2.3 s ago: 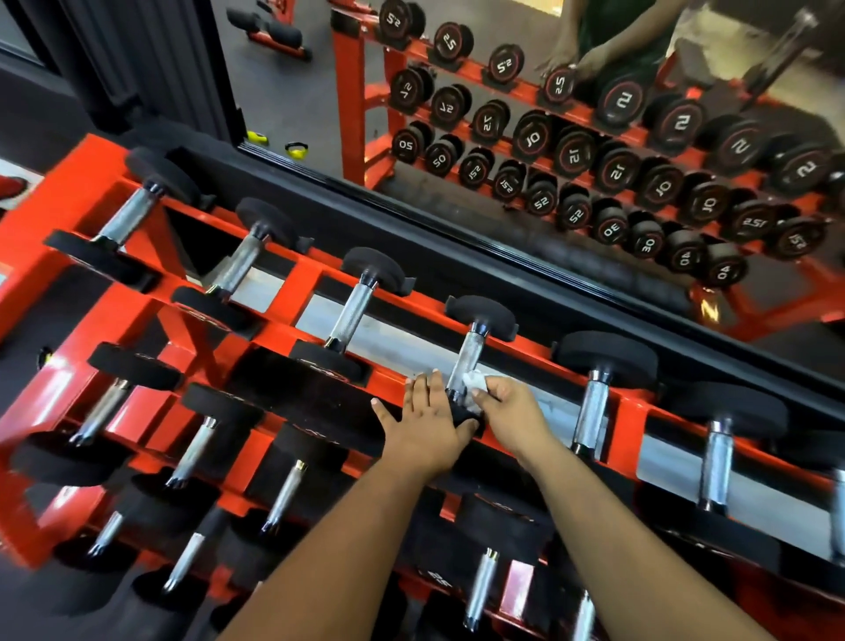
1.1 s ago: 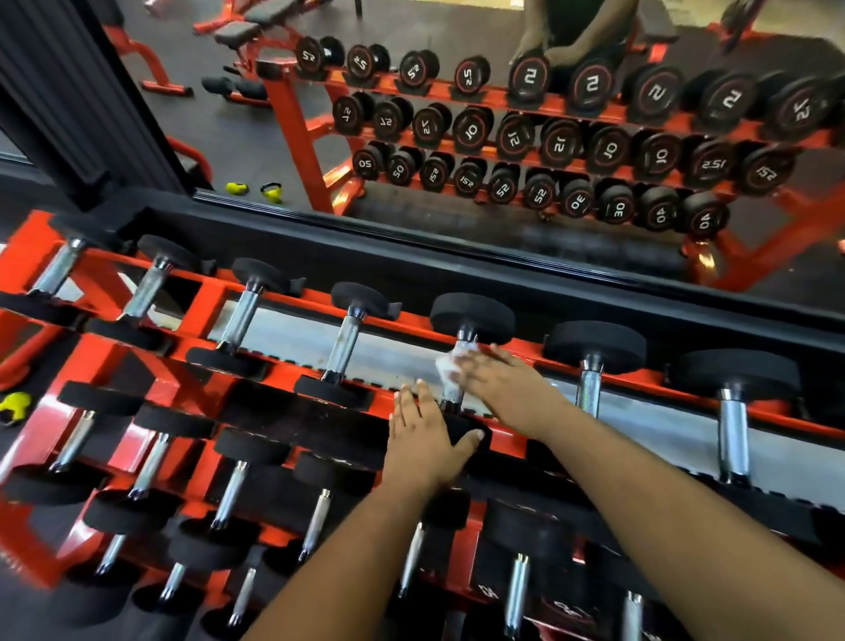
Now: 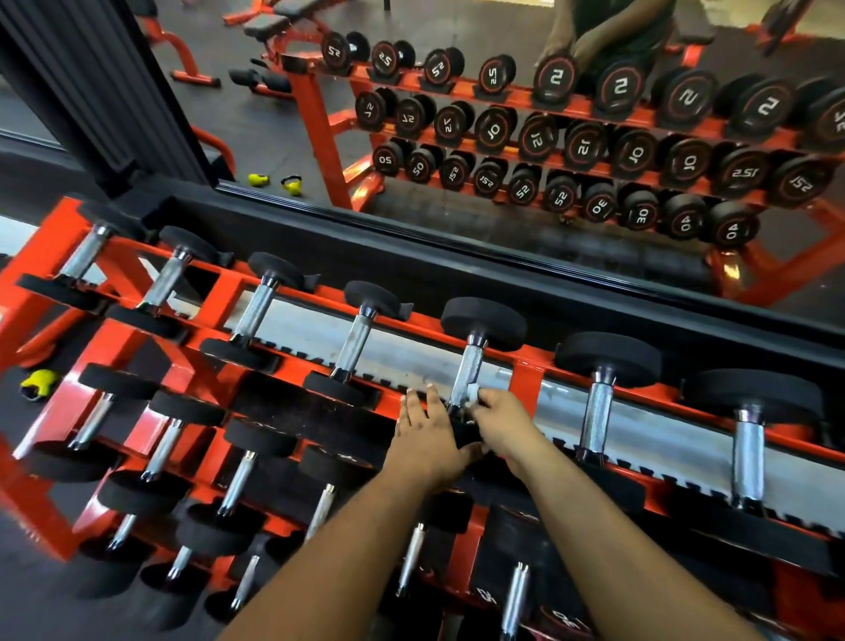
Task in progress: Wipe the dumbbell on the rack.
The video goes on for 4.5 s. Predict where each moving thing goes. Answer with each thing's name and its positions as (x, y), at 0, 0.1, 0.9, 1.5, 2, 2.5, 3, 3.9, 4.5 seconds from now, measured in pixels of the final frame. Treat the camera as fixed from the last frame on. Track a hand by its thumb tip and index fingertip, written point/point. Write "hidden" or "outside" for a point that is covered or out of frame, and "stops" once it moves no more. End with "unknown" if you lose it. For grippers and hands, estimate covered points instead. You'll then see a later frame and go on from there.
white cleaning wipe: (473, 394) (479, 376) (468, 350) (481, 362) (460, 374) (459, 367) (445, 390) (463, 363) (463, 367)
right hand: (470, 408)/(455, 408) (479, 384)/(465, 382) (472, 343)/(460, 349) (463, 333)/(463, 346) (449, 350)/(445, 362) (458, 354)/(452, 364) (442, 376)/(442, 387) (481, 395)/(442, 369) (499, 391)/(455, 369)

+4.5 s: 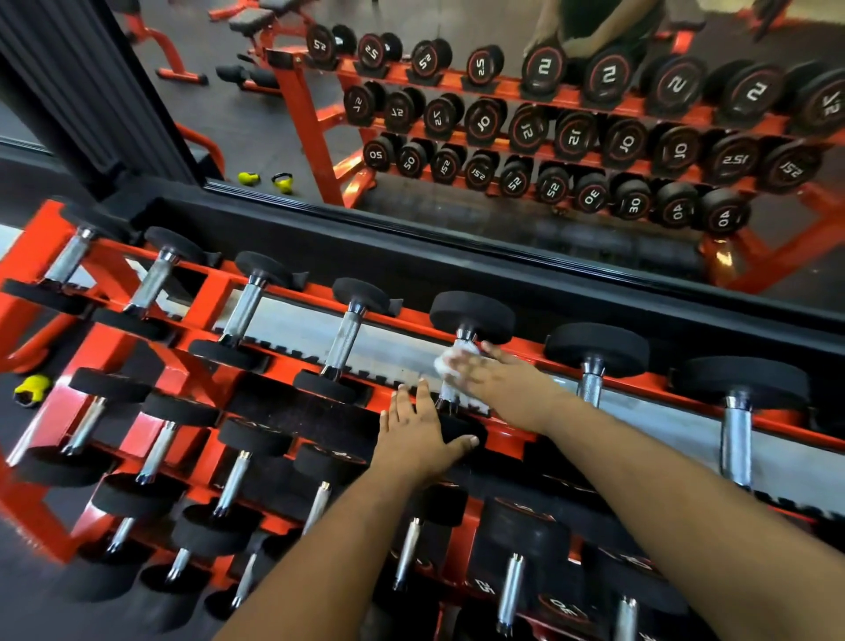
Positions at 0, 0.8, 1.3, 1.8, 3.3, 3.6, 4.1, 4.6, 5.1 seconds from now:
white cleaning wipe: (452, 362) (470, 355) (454, 355) (460, 356) (460, 390) (445, 376) (440, 383) (466, 374) (446, 351)
right hand: (488, 385)/(444, 364) (459, 367)/(468, 335) (450, 337)/(444, 345) (452, 335)/(449, 345) (492, 404)/(448, 398) (472, 403)/(431, 383) (467, 413)/(443, 411) (458, 385)/(453, 362) (449, 334)/(442, 343)

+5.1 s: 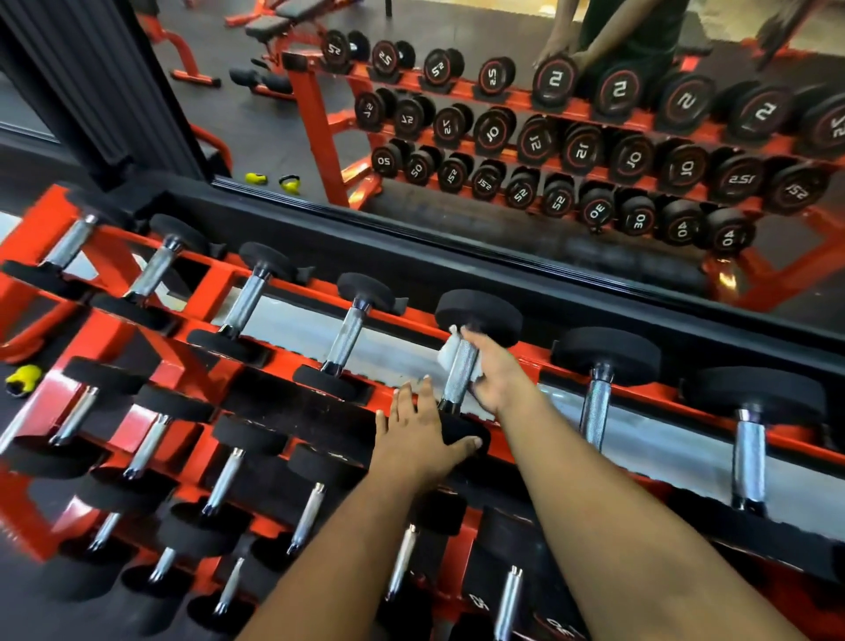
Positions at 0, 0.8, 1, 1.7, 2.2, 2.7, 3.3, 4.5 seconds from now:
white cleaning wipe: (452, 350) (550, 418) (622, 480) outside (669, 566) (660, 479) (594, 429) (603, 387)
left hand: (477, 434)/(420, 371) (527, 428)/(458, 397) (639, 505)/(615, 520) (705, 622)/(728, 603) (645, 556)/(615, 480) (636, 512)/(578, 457) (639, 489)/(557, 421) (638, 494)/(559, 423)
right hand: (455, 333)/(448, 342) (566, 415)/(552, 403) (640, 488)/(626, 469) (805, 630)/(800, 623) (718, 535)/(694, 507) (675, 479)/(661, 468) (624, 450)/(578, 430) (623, 426)/(592, 379)

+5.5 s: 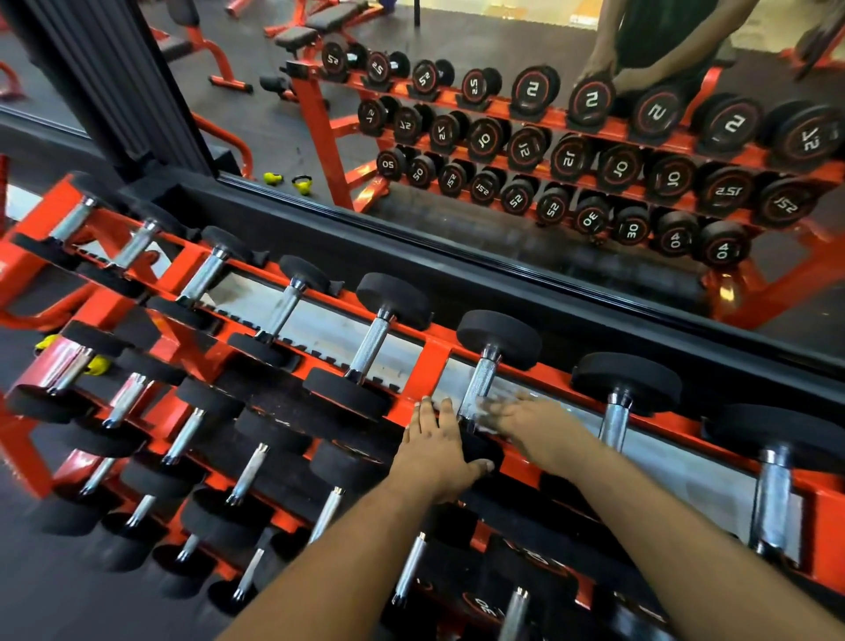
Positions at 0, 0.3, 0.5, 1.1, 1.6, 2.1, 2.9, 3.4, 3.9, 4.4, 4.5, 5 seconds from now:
white cleaning wipe: (486, 412) (488, 397) (498, 360) (491, 382) (479, 371) (486, 392) (493, 358) (464, 398) (512, 388) (479, 383) (487, 369) (503, 367)
right hand: (508, 424)/(470, 406) (484, 416)/(464, 398) (485, 371)/(477, 363) (470, 349)/(468, 358) (468, 344)/(464, 362) (466, 368)/(462, 384) (499, 389)/(485, 356) (479, 420)/(449, 397) (524, 403)/(500, 393) (468, 365)/(463, 373) (483, 350)/(474, 357) (484, 374)/(481, 373)

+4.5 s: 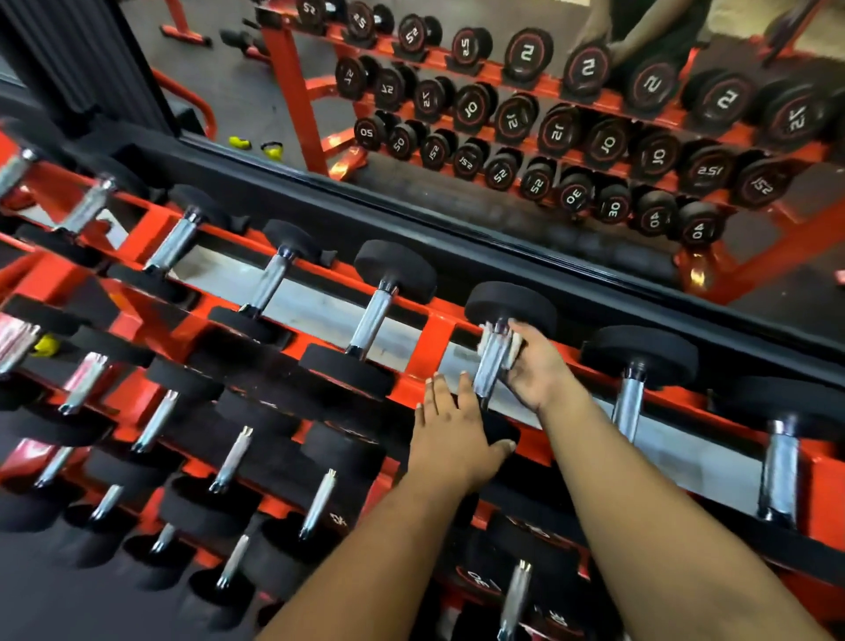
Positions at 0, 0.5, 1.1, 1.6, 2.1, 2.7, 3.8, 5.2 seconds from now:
white cleaning wipe: (499, 344) (516, 341) (502, 359) (491, 359) (572, 415) (731, 547) outside (668, 410)
left hand: (511, 435)/(459, 366) (510, 433)/(460, 365) (511, 434)/(456, 364) (510, 436)/(454, 362) (538, 437)/(484, 379) (692, 559)/(692, 569) outside (666, 492)/(600, 428)
right hand: (497, 323)/(483, 331) (496, 349)/(491, 348) (490, 356)/(479, 361) (515, 368)/(486, 331) (584, 420)/(577, 398) (781, 610)/(775, 571) outside (695, 426)/(671, 397)

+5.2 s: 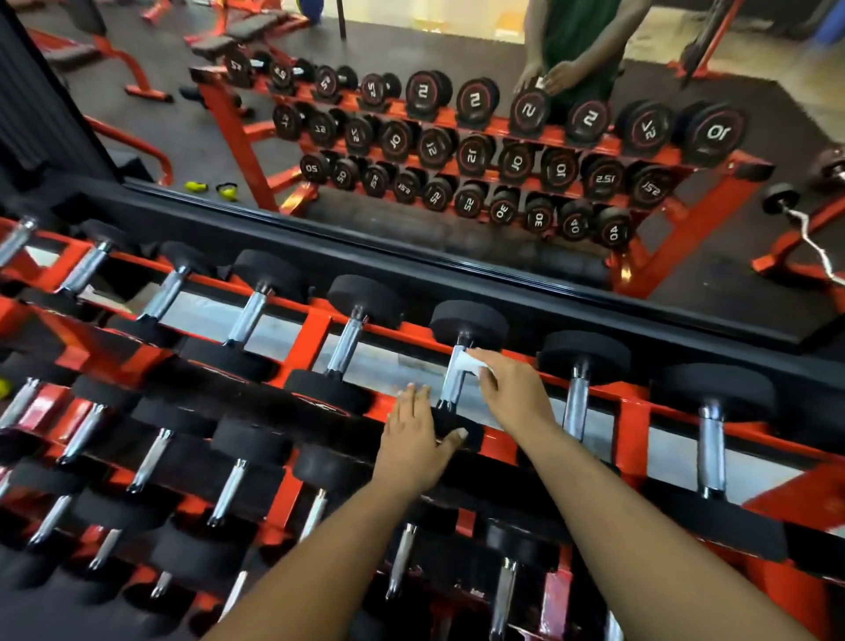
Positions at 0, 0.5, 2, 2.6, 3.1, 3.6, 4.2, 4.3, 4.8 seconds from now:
white cleaning wipe: (466, 362) (449, 360) (444, 375) (457, 363) (467, 355) (461, 353) (468, 360) (460, 353) (469, 370)
right hand: (486, 372)/(468, 352) (485, 385)/(448, 358) (474, 394)/(436, 368) (458, 385)/(453, 349) (456, 360)/(460, 354) (452, 336)/(449, 344) (446, 328)/(446, 339) (443, 332)/(443, 345) (453, 344)/(449, 358)

